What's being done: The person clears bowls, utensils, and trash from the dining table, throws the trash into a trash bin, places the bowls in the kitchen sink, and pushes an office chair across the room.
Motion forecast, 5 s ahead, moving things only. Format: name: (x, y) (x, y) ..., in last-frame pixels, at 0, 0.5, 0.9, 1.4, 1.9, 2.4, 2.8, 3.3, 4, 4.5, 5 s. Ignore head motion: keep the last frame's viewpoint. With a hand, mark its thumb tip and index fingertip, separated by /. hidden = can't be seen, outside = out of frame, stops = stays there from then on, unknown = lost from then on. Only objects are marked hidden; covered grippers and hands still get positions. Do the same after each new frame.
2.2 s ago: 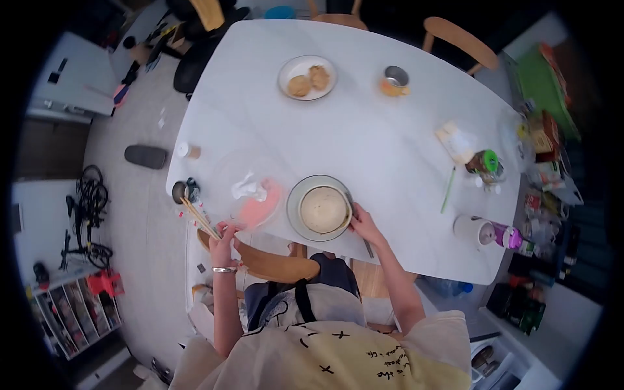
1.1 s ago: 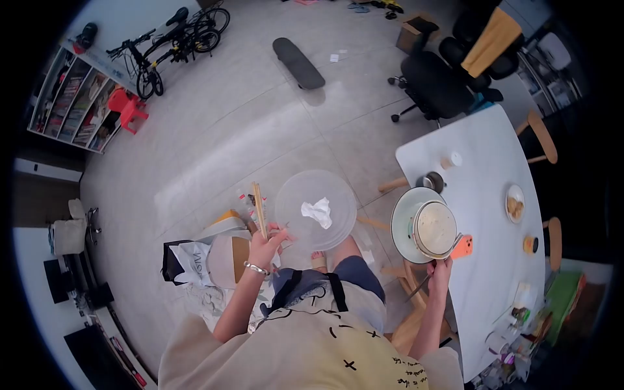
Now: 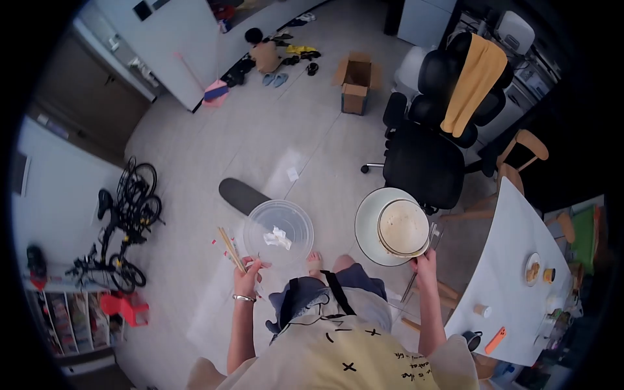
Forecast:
stack of enamel bowls: (394, 226) (395, 116) (394, 69) (401, 51) (416, 57) (420, 76) (420, 78) (420, 81) stops
clear plastic container with tissue: (279, 233) (326, 100) (360, 53) (401, 46) (426, 67) (440, 91) (431, 100) (432, 101) (430, 103) (431, 103) (426, 108)
wooden chopsticks with wrapper: (231, 250) (289, 92) (335, 43) (385, 36) (414, 56) (427, 78) (426, 88) (427, 97) (433, 100) hidden hidden
metal chopsticks: (418, 265) (417, 140) (409, 83) (406, 58) (423, 65) (423, 76) (424, 79) (425, 83) (427, 85) stops
left hand: (259, 260)/(257, 260) (306, 103)/(303, 106) (344, 53)/(343, 54) (388, 43)/(386, 44) (416, 62)/(414, 62) (430, 85)/(434, 86) (428, 94)/(433, 98) (425, 91)/(433, 97) (430, 96)/(431, 98) (433, 99)/(436, 101) (434, 103)/(440, 105)
right hand: (416, 246)/(414, 247) (414, 130)/(412, 128) (407, 78)/(406, 77) (406, 56)/(406, 57) (417, 61)/(422, 64) (422, 76)/(424, 80) (423, 78)/(423, 82) (423, 81)/(424, 85) stops

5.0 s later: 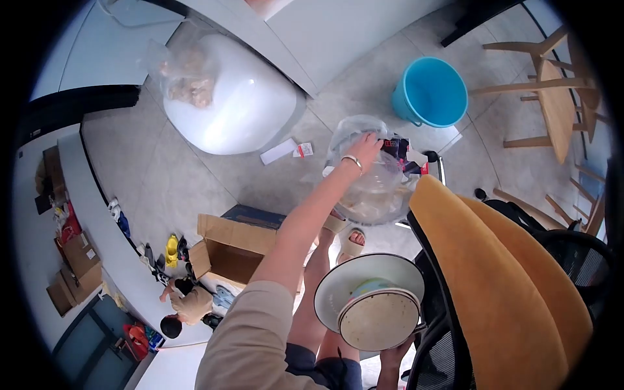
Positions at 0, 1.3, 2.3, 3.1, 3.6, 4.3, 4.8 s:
stack of enamel bowls: (371, 302) (252, 294) (200, 246) (222, 243) (216, 248) (189, 265) (212, 260)
metal chopsticks: (417, 330) (285, 331) (271, 199) (278, 158) (275, 174) (405, 232) (408, 196)
white paper strip: (278, 151) (278, 151) (278, 151) (278, 151) (267, 172) (400, 198) (410, 186)
small red and white packet: (303, 149) (303, 149) (303, 149) (278, 159) (277, 175) (406, 224) (406, 195)
left hand: (371, 157)/(381, 140) (207, 284)/(223, 268) (177, 251)/(187, 241) (201, 250)/(207, 241) (192, 256)/(199, 247) (156, 266)/(170, 251) (172, 261)/(184, 246)
right hand: (388, 327)/(399, 314) (274, 318)/(277, 314) (262, 198)/(269, 199) (274, 161)/(279, 158) (271, 180)/(278, 174) (398, 231)/(406, 231) (400, 199)/(407, 201)

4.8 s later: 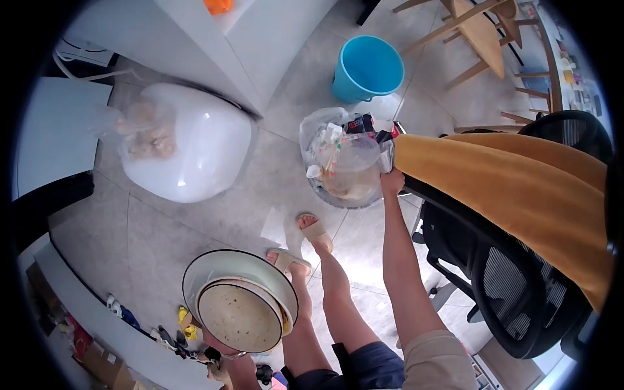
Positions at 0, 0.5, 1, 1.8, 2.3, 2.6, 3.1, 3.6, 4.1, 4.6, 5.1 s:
stack of enamel bowls: (241, 302) (243, 302) (200, 336) hidden hidden hidden hidden hidden hidden hidden hidden
metal chopsticks: (389, 164) (394, 172) (388, 212) (161, 186) hidden hidden hidden hidden hidden hidden hidden
left hand: (201, 322)/(207, 301) (211, 330)/(216, 304) (161, 361)/(168, 335) unknown
right hand: (383, 170)/(390, 168) (386, 176)/(390, 171) (383, 221)/(386, 221) (163, 204)/(171, 201) unknown

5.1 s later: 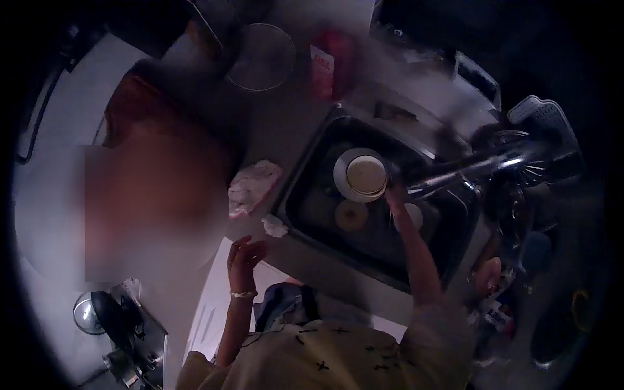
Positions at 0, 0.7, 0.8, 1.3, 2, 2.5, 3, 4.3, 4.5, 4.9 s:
small crumpled white tissue: (274, 226) (274, 226) (274, 226) (274, 226) (274, 226) (227, 321) (203, 377) outside outside outside
left hand: (245, 245)/(251, 237) (232, 253)/(237, 244) (234, 252)/(240, 245) (240, 259)/(248, 252) (235, 307)/(241, 299) (219, 355)/(216, 346) outside/(198, 388) outside outside outside
right hand: (384, 183)/(385, 181) (377, 182)/(384, 179) (378, 180)/(385, 177) (390, 219)/(392, 206) (306, 237)/(301, 226) (233, 321)/(231, 318) (199, 385)/(198, 382) outside outside outside

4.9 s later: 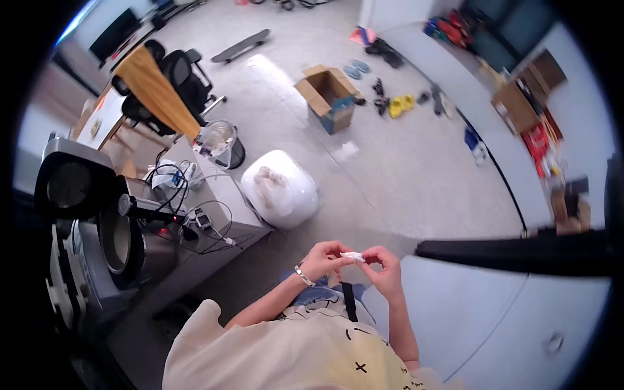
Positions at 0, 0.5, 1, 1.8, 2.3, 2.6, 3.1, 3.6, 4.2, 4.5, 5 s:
small crumpled white tissue: (354, 256) (332, 95) (259, 89) (205, 143) (198, 124) (198, 124) hidden hidden hidden hidden hidden
black office chair with yellow towel: (166, 90) (166, 90) (166, 90) (166, 90) (166, 90) (166, 90) (161, 65) (161, 67) (162, 86) (162, 84) (161, 68)
left hand: (350, 260)/(350, 255) (330, 95)/(332, 98) (257, 92)/(257, 94) (208, 149)/(206, 152) (193, 136)/(190, 139) (164, 91)/(157, 96) (152, 68)/(147, 77) (152, 67)/(151, 78) unknown
right hand: (359, 263)/(363, 258) (335, 96)/(336, 92) (277, 60)/(274, 61) (241, 104)/(241, 104) (234, 106)/(234, 107) (234, 87)/(233, 88) (240, 55)/(241, 56) (184, 39)/(184, 36) (181, 54)/(183, 54) (180, 52)/(182, 51) (180, 39)/(182, 39)

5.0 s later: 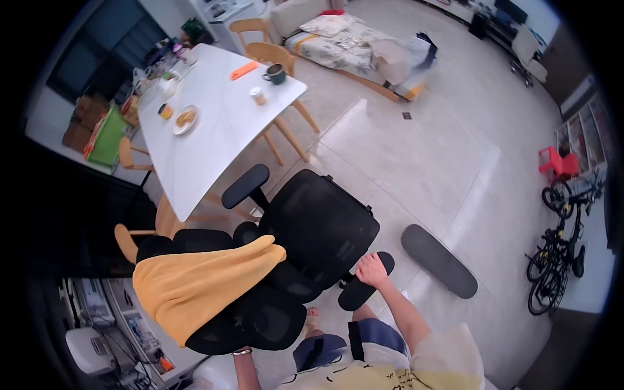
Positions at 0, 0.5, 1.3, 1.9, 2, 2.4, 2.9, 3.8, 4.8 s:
black office chair with yellow towel: (263, 268) (309, 219) (405, 182) (430, 172) (443, 166) (481, 131) (498, 119) (504, 77) (497, 47)
right hand: (359, 267)/(363, 267) (428, 214)/(434, 210) (451, 176)/(458, 178) (517, 152)/(518, 154) (527, 148)/(526, 153) (543, 115)/(543, 118) (549, 98)/(546, 101) (541, 59)/(543, 61) (525, 31)/(527, 33)

